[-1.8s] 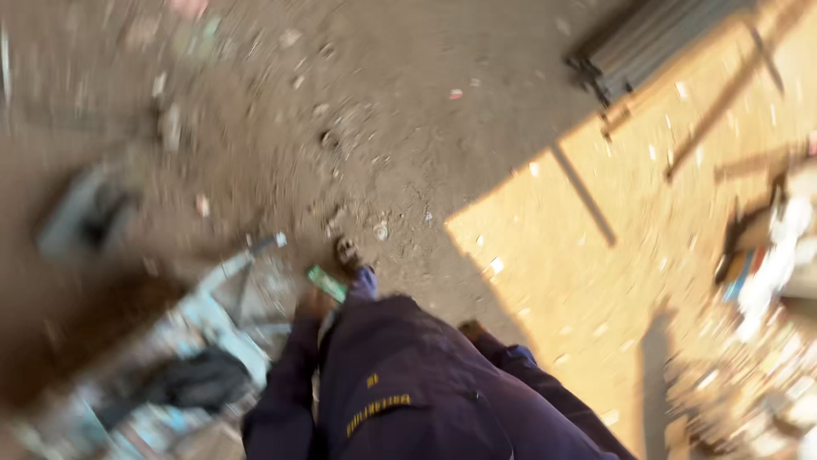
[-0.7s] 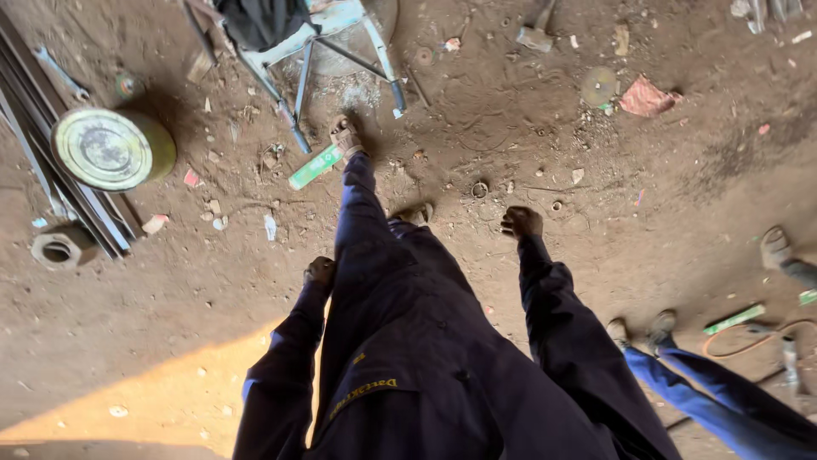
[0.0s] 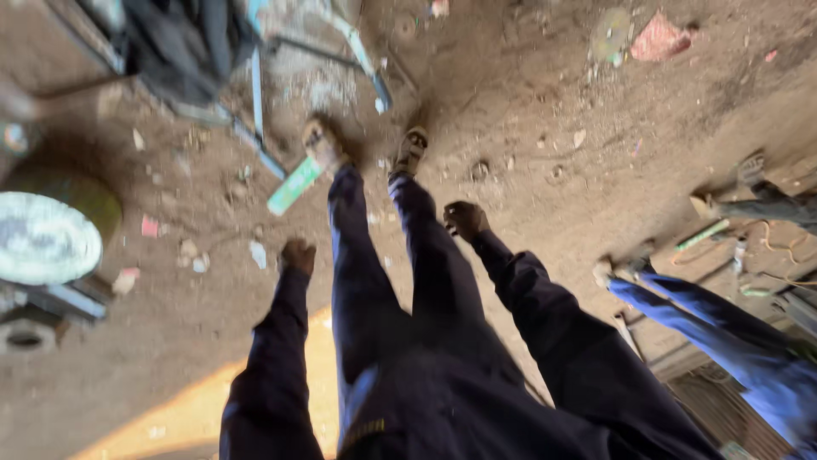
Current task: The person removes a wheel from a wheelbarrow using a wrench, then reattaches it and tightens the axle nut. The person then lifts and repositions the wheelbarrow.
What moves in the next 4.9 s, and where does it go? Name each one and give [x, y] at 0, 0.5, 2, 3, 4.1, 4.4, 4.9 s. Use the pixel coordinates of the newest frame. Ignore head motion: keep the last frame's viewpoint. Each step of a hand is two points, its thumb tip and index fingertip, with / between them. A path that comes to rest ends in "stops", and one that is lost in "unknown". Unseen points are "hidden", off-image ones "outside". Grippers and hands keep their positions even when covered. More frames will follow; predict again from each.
light blue metal wheelbarrow: [217, 32] [217, 32] outside hidden hidden hidden hidden
left hand: [316, 235]/[304, 233] [297, 189]/[286, 190] outside unknown
right hand: [444, 217]/[444, 213] [391, 133]/[393, 128] outside unknown

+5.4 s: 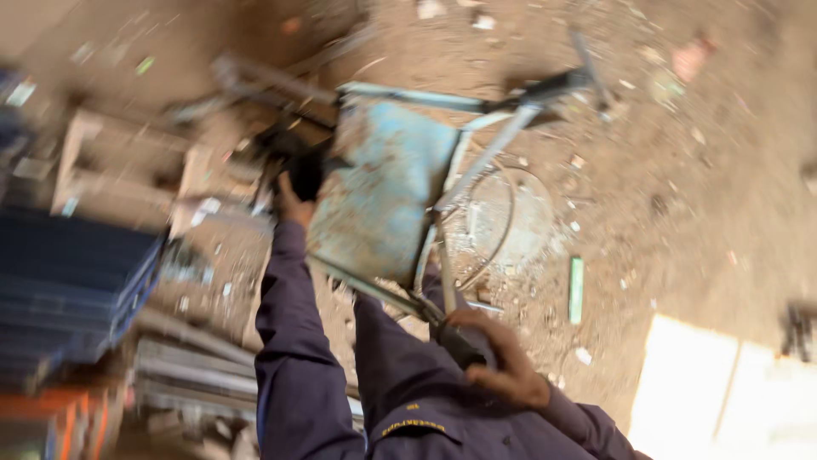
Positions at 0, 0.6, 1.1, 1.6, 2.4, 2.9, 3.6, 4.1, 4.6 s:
light blue metal wheelbarrow: [383, 189] [429, 186] [498, 184] [520, 216] [481, 225] [483, 210] [486, 207] [493, 217] [492, 231]
black cloth: [296, 156] [297, 161] [433, 226] [569, 232] [487, 236] [479, 285] [408, 248] [526, 309] [512, 323]
left hand: [315, 198]/[285, 174] [285, 176]/[285, 176] [427, 334]/[430, 318] [503, 344]/[492, 322] [453, 312]/[442, 298] [450, 311]/[443, 300] [452, 310]/[445, 302] [459, 315]/[455, 306] [482, 336]/[477, 306]
right hand: [468, 367]/[456, 319] [446, 365]/[446, 344] [498, 345]/[470, 276] [615, 249]/[607, 254] [466, 315]/[459, 310] [495, 325]/[486, 307] [428, 248]/[427, 232] [528, 299]/[534, 298] [530, 310]/[543, 302]

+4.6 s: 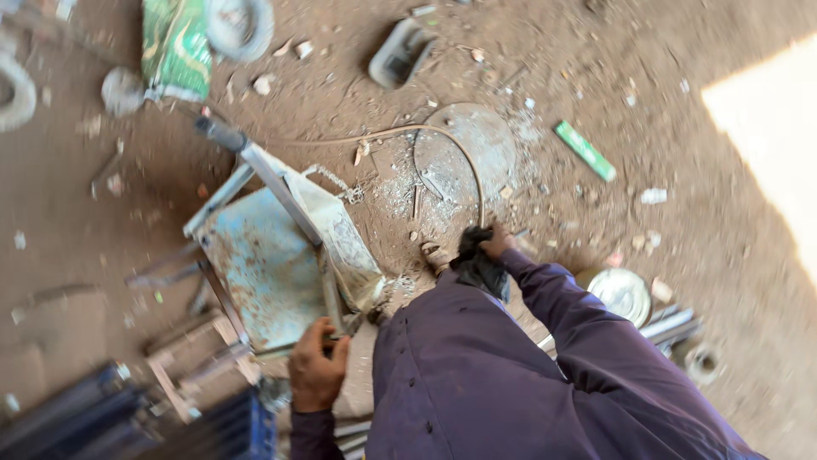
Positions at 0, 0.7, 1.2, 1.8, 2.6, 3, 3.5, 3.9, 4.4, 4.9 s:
light blue metal wheelbarrow: [274, 266] [282, 288] [316, 287] [308, 254] [259, 269] [249, 269] [207, 278] [130, 297] [119, 320] [207, 281]
black cloth: [477, 262] [485, 394] [490, 390] [689, 371] [642, 361] [629, 358] stops
left hand: [347, 337]/[328, 319] [358, 356]/[362, 326] [347, 352]/[349, 328] [354, 348]/[348, 326] [266, 240]/[236, 206] [240, 138]/[238, 134] [195, 186]/[198, 187] [111, 287]/[116, 286] [134, 400]/[136, 400] [260, 397]/[261, 402]
right hand: [477, 241]/[488, 222] [488, 393]/[504, 389] [498, 389]/[514, 382] [631, 297]/[652, 299] [329, 397]/[305, 362] [311, 374]/[303, 369] [249, 395]/[256, 391] [197, 414]/[200, 408] [232, 300]/[229, 270] [346, 199]/[351, 198]

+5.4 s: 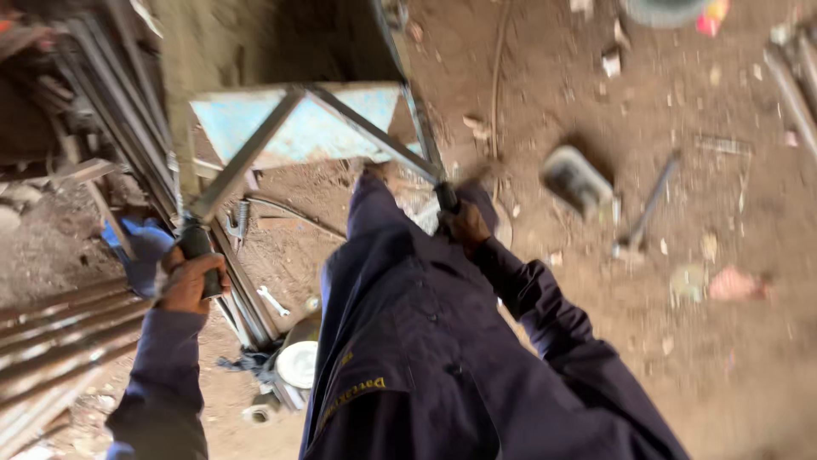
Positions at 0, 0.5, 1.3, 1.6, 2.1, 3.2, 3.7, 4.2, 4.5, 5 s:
light blue metal wheelbarrow: [287, 64] [341, 157] [391, 257] [411, 269] [433, 270] [429, 259] [434, 272] [424, 270] stops
left hand: [206, 268]/[201, 256] [345, 343]/[337, 340] [431, 396]/[426, 397] [474, 403]/[474, 407] [505, 397]/[505, 401] [525, 389]/[503, 385] [517, 388]/[507, 389] [509, 381]/[497, 376] [525, 371]/[512, 362] [557, 397]/[542, 390]
right hand: [442, 211]/[445, 212] [491, 246]/[496, 250] [537, 302]/[541, 299] [565, 321]/[568, 316] [583, 321]/[587, 306] [570, 310]/[575, 288] [572, 337]/[570, 323] [592, 330]/[590, 315] [630, 330]/[626, 320] [652, 321]/[649, 317]

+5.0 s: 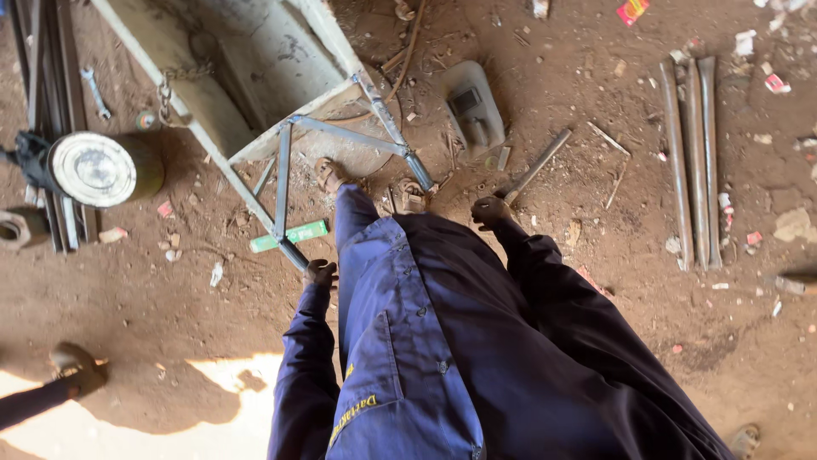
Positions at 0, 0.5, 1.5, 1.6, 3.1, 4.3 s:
left hand: [338, 259]/[329, 255] [346, 275]/[338, 274] [317, 342]/[310, 336] [311, 351]/[304, 345] [333, 366]/[324, 358] [349, 365]/[352, 361]
right hand: [467, 206]/[468, 207] [455, 207]/[455, 205] [397, 252]/[397, 247] [397, 267]/[399, 263] [440, 292]/[442, 287] [438, 284]/[440, 278]

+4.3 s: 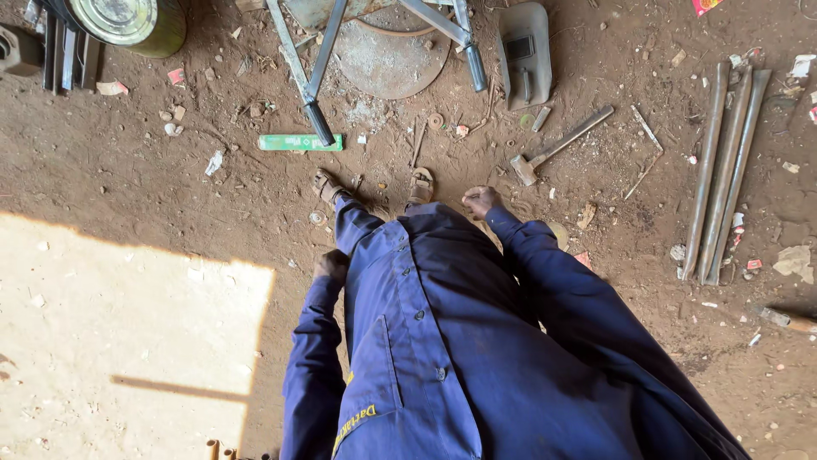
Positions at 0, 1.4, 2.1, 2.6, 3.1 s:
left hand: [347, 260]/[350, 258] [237, 245]/[240, 240] [241, 217]/[243, 211] [247, 230]/[249, 228] [262, 243]/[266, 241]
right hand: [461, 197]/[463, 194] [352, 188]/[360, 184] [371, 189]/[378, 186] [370, 158]/[372, 156] [300, 140]/[304, 134]

